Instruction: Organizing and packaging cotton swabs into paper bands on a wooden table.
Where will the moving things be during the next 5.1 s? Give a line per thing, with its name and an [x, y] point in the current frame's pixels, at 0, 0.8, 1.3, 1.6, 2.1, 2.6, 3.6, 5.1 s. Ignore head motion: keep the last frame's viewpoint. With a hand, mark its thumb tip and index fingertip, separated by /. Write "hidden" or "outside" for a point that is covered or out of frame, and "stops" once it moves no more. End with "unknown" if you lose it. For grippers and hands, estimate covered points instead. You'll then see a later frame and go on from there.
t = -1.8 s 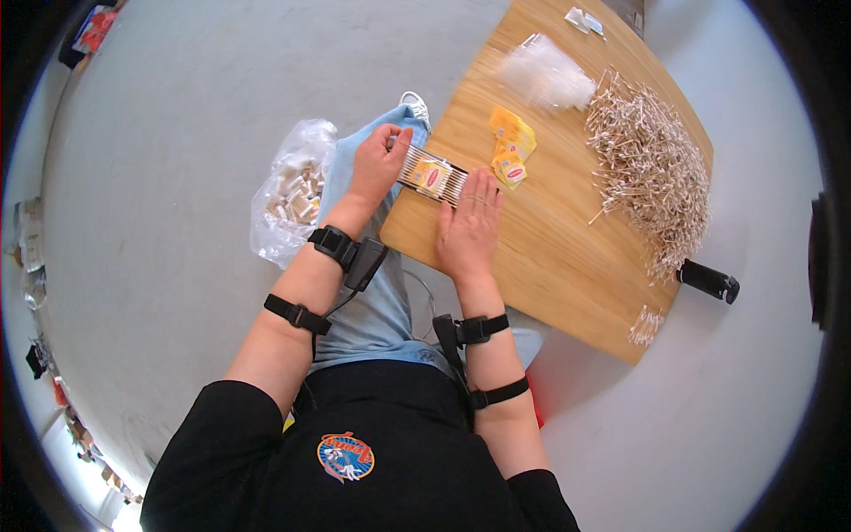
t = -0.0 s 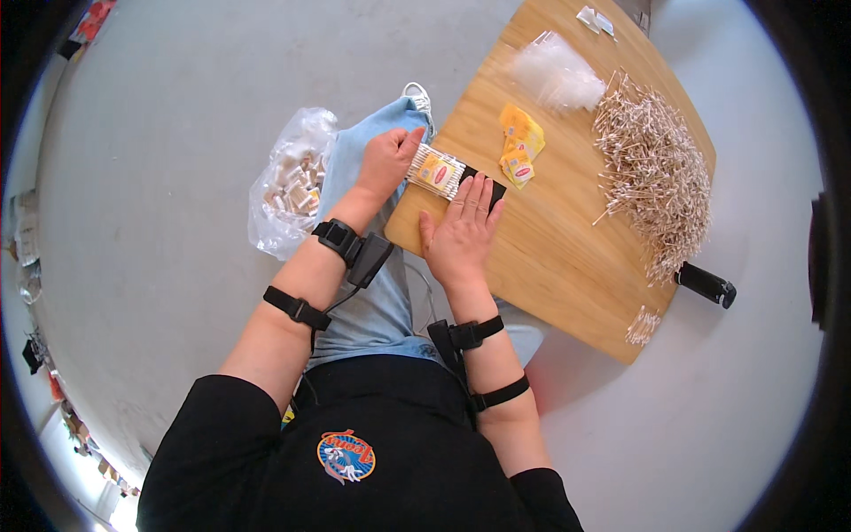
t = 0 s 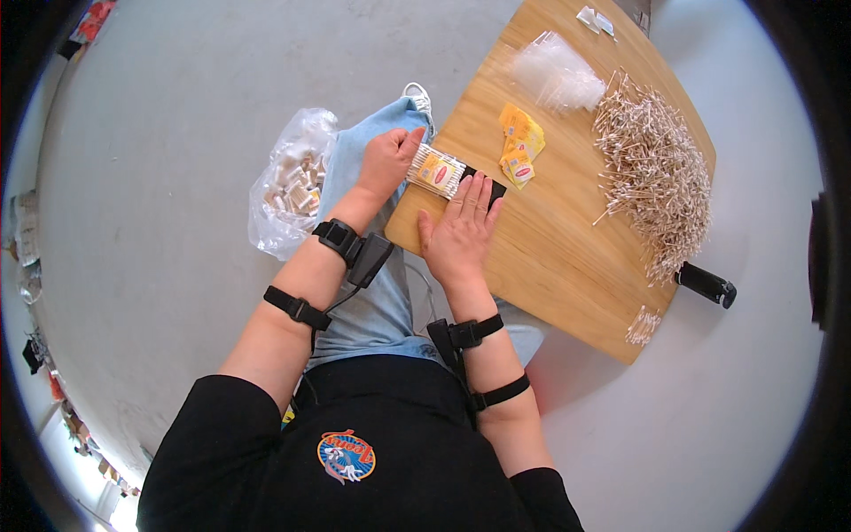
left hand: [424, 130]/[407, 153] [421, 126]/[407, 149] [417, 132]/[414, 156] [419, 134]/[411, 157] [416, 124]/[415, 149] [417, 126]/[422, 144] [413, 129]/[417, 156] [417, 144]/[409, 133]
right hand: [423, 212]/[471, 179] [418, 211]/[467, 174] [420, 217]/[465, 181] [412, 216]/[460, 179] [433, 197]/[479, 163] [430, 195]/[472, 159] unknown

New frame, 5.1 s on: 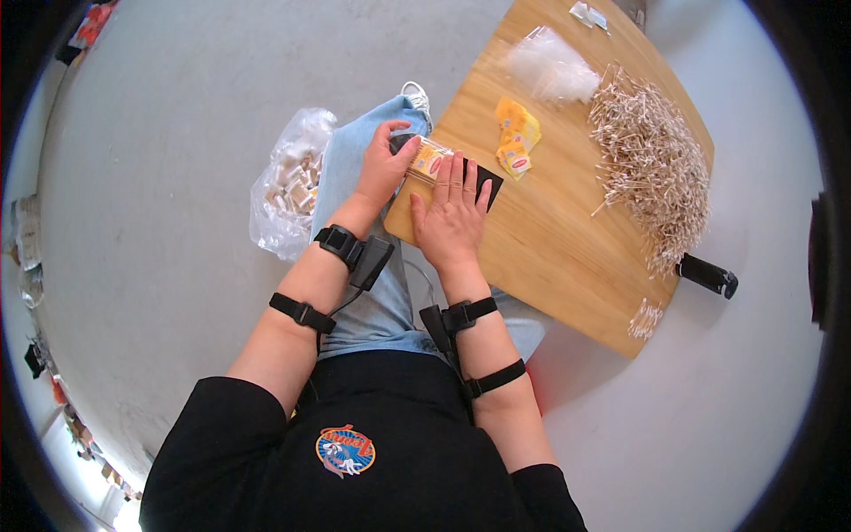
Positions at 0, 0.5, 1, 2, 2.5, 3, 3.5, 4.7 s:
small bunch of wooden cotton swabs: hidden hidden hidden [607, 201] [537, 213] [535, 217] [528, 217] [518, 221]
left hand: [416, 140]/[409, 129] [393, 119]/[406, 104] [386, 107]/[414, 100] [513, 229]/[523, 200] [521, 233]/[526, 198] [512, 219]/[516, 208] [504, 217]/[503, 200] [498, 219]/[499, 205]
right hand: [416, 197]/[453, 158] [415, 194]/[459, 159] [408, 186]/[455, 153] [593, 205]/[609, 192] [538, 223]/[548, 211] [543, 226]/[551, 220] [541, 232]/[554, 225] [522, 249]/[529, 248]

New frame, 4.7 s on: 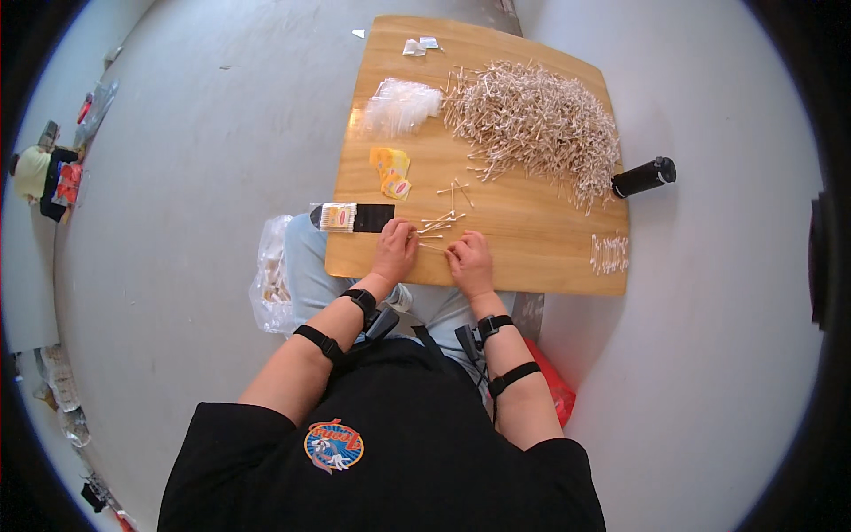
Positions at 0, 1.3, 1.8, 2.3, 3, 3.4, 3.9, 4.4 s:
left hand: [418, 237]/[412, 227] [421, 255]/[424, 235] [419, 256]/[419, 228] [420, 255]/[425, 231] [420, 256]/[425, 232] [420, 256]/[425, 231] [423, 252]/[426, 221] [428, 252]/[427, 221]
right hand: [448, 252]/[452, 247] [442, 227]/[446, 222] [455, 233]/[458, 227] [440, 231]/[443, 229] [448, 215]/[458, 208] [443, 224]/[447, 224] [461, 202]/[469, 186] [440, 210]/[444, 208]

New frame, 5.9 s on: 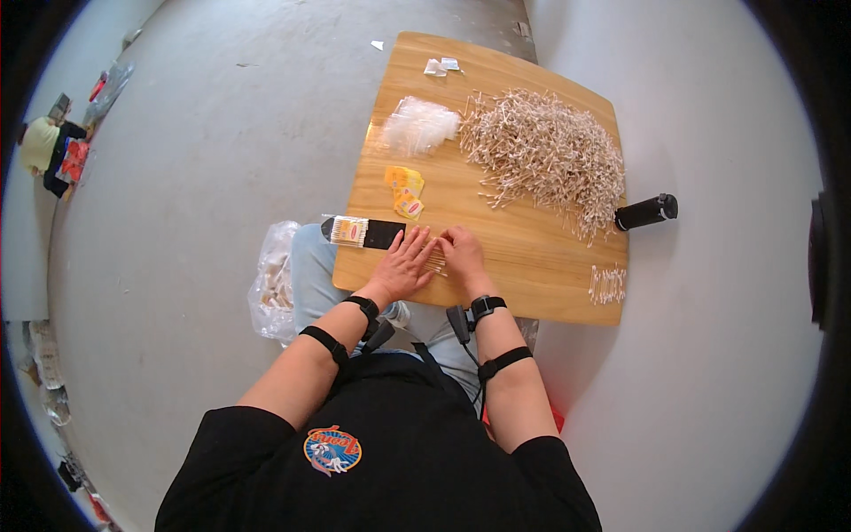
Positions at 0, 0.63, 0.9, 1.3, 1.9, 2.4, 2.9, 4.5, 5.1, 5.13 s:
right hand: [440, 239]/[443, 238] [444, 263]/[456, 239] [428, 273]/[440, 244] [427, 265]/[435, 239] [426, 269]/[439, 243] [425, 269]/[433, 239] [469, 224]/[480, 201] [446, 248]/[443, 240] [441, 229]/[444, 227] [440, 228]/[444, 227]

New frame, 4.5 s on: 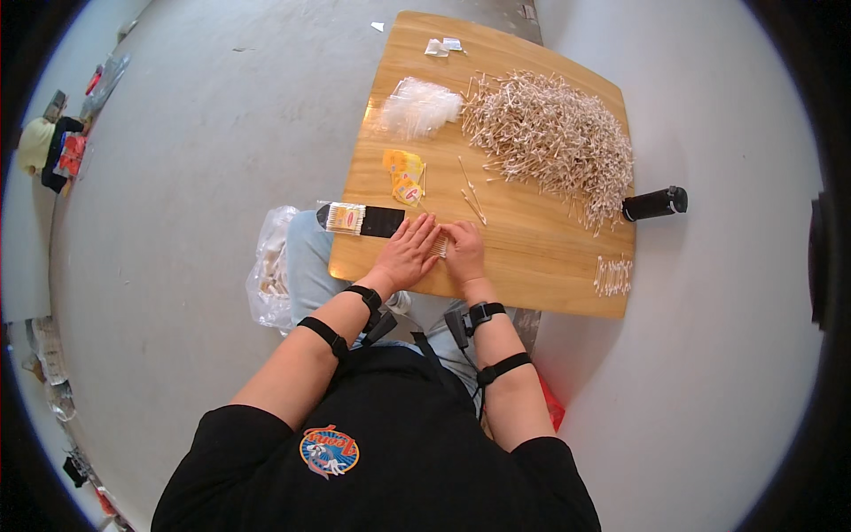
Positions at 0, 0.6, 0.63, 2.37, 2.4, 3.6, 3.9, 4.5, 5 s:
right hand: [446, 235]/[443, 226] [441, 215]/[445, 212] [440, 214]/[444, 213] [470, 206]/[475, 206] [470, 206]/[475, 206] [437, 250]/[452, 224] [435, 250]/[452, 222] [433, 252]/[447, 220] [433, 252]/[445, 221]

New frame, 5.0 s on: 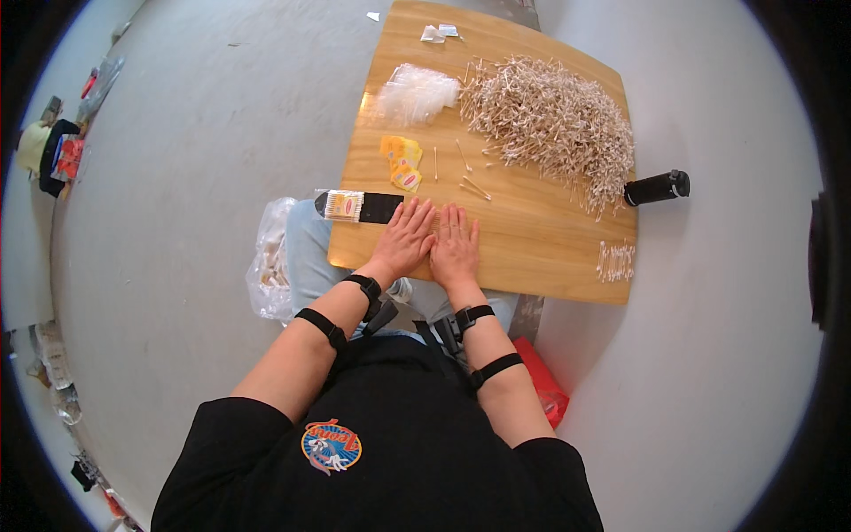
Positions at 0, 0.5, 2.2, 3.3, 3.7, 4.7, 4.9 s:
right hand: [433, 239]/[446, 207] [431, 236]/[440, 207] [453, 236]/[449, 229] [444, 235]/[451, 212] [438, 238]/[453, 209] [431, 239]/[444, 208] [430, 237]/[447, 208]

